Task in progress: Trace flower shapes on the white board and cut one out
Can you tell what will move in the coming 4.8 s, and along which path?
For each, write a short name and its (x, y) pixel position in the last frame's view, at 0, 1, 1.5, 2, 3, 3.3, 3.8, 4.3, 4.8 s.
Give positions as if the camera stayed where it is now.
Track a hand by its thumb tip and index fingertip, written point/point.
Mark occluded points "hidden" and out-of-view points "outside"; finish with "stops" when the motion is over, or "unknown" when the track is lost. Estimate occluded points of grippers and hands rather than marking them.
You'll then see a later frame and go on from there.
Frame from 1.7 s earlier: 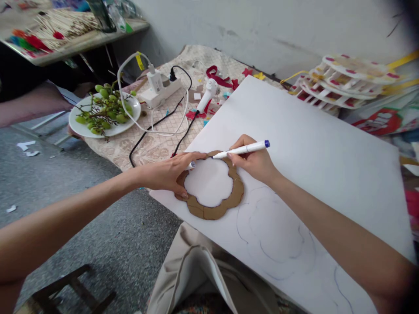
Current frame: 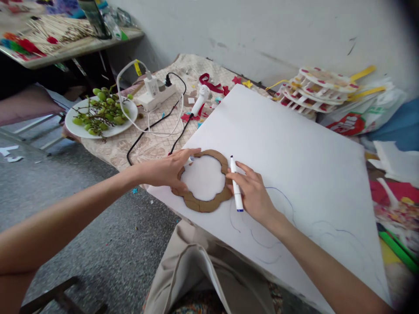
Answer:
white marker with blue end: (236, 185) (248, 179) (241, 174) (236, 177) (251, 188) (244, 194) (242, 199) (239, 199) (227, 209)
small white marker cap: (190, 160) (215, 168) stops
left hand: (189, 191)/(203, 153) (217, 202)/(223, 158) (216, 202)/(222, 161) (216, 203)/(222, 163) (216, 202)/(220, 164) (216, 202)/(220, 164) (216, 203)/(220, 165) (215, 204)/(220, 167) (214, 202)/(219, 169)
right hand: (232, 184)/(225, 179) (233, 173)/(229, 169) (229, 170)/(225, 168) (227, 172)/(220, 169) (236, 182)/(231, 179) (232, 188)/(226, 182) (232, 190)/(226, 185) (230, 190)/(227, 190) (223, 198)/(225, 207)

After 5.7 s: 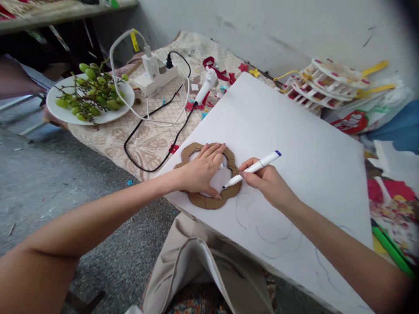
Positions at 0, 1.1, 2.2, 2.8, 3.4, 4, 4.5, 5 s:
white marker with blue end: (253, 168) (241, 160) (224, 137) (271, 127) (250, 138) (238, 134) (245, 126) (287, 162)
small white marker cap: (222, 166) (221, 167) (221, 166) (220, 165) (219, 164) (219, 165) (219, 165) (196, 144)
left hand: (221, 200)/(224, 166) (219, 199)/(224, 167) (222, 198)/(226, 158) (221, 199)/(225, 163) (222, 198)/(228, 154) (222, 198)/(227, 160) (222, 199)/(225, 161) (205, 167)/(203, 135)
right hand: (241, 173)/(241, 173) (233, 166)/(239, 169) (225, 150)/(223, 150) (254, 135)/(256, 133) (240, 144)/(239, 148) (231, 142)/(231, 144) (238, 135)/(236, 136) (271, 159)/(262, 152)

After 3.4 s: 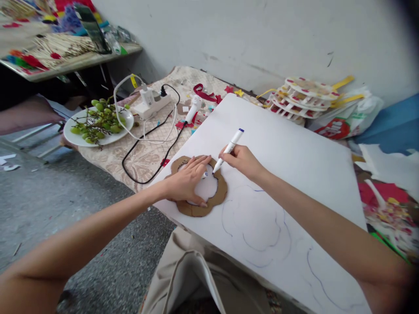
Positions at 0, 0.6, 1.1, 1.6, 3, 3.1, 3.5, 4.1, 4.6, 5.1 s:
white marker with blue end: (228, 150) (219, 146) (222, 139) (261, 170) outside outside outside outside (418, 182) (382, 152)
brown cardboard flower template: (197, 186) (198, 187) (198, 187) (194, 182) (264, 172) stops
small white marker cap: (205, 174) (205, 175) (205, 175) (181, 158) (294, 183) (300, 195) (305, 209) (330, 231) (381, 162) hidden
left hand: (208, 206)/(213, 165) (208, 206)/(213, 170) (208, 207)/(211, 171) (190, 177)/(188, 150) (296, 189)/(288, 190) (304, 202)/(296, 202) (313, 217)/(303, 215) (317, 231)/(307, 229) (294, 227)/(299, 213) (276, 216)/(278, 209)
right hand: (219, 156)/(220, 159) (214, 154)/(215, 156) (217, 148)/(217, 149) (245, 167)/(238, 161) (386, 199)/(367, 198) (385, 201)/(372, 206) (367, 209)/(357, 217) (371, 228)/(361, 236) (379, 178)/(379, 170) (380, 154)/(397, 147)

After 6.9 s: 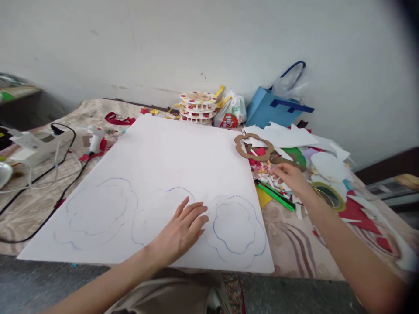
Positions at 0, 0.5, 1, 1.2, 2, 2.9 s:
brown cardboard flower template: (235, 160) (253, 149) stops
green and black utility knife: (275, 195) (277, 189) (262, 195) (260, 192) (219, 190) hidden
left hand: (199, 226)/(207, 223) (193, 244)/(202, 241) (194, 254)/(201, 255) (193, 259)/(199, 260) (182, 273)/(188, 270) (157, 261)/(167, 251)

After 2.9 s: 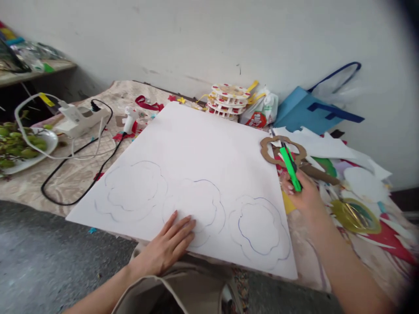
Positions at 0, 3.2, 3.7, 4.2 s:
large white board: (195, 176) (213, 193) stops
left hand: (183, 245)/(193, 238) (133, 123)/(128, 121) (132, 125)/(126, 124) (130, 127)/(122, 125)

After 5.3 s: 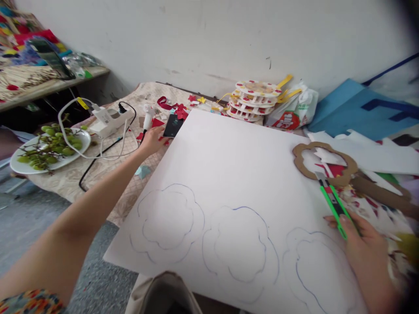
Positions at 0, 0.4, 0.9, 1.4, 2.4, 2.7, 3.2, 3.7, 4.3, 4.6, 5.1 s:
green and black utility knife: (335, 203) (335, 205) (325, 218) (263, 197) (221, 220) (222, 207) (225, 204) (197, 161) (167, 158) stops
large white board: (232, 201) (232, 202) (215, 199) (227, 197) stops
left hand: (168, 139)/(169, 131) (161, 164)/(159, 159) (154, 160)/(156, 152) (190, 232)/(203, 213) (200, 201)/(204, 205) (207, 207)/(206, 207) (203, 212)/(204, 203) (157, 199)/(161, 189) (154, 195)/(154, 182) stops
right hand: (337, 216)/(335, 214) (337, 215)/(335, 211) (327, 226)/(326, 218) (272, 210)/(268, 199) (225, 245)/(217, 205) (212, 201)/(215, 200) (219, 196)/(216, 191) (180, 161)/(181, 154) (151, 161)/(149, 157) stops

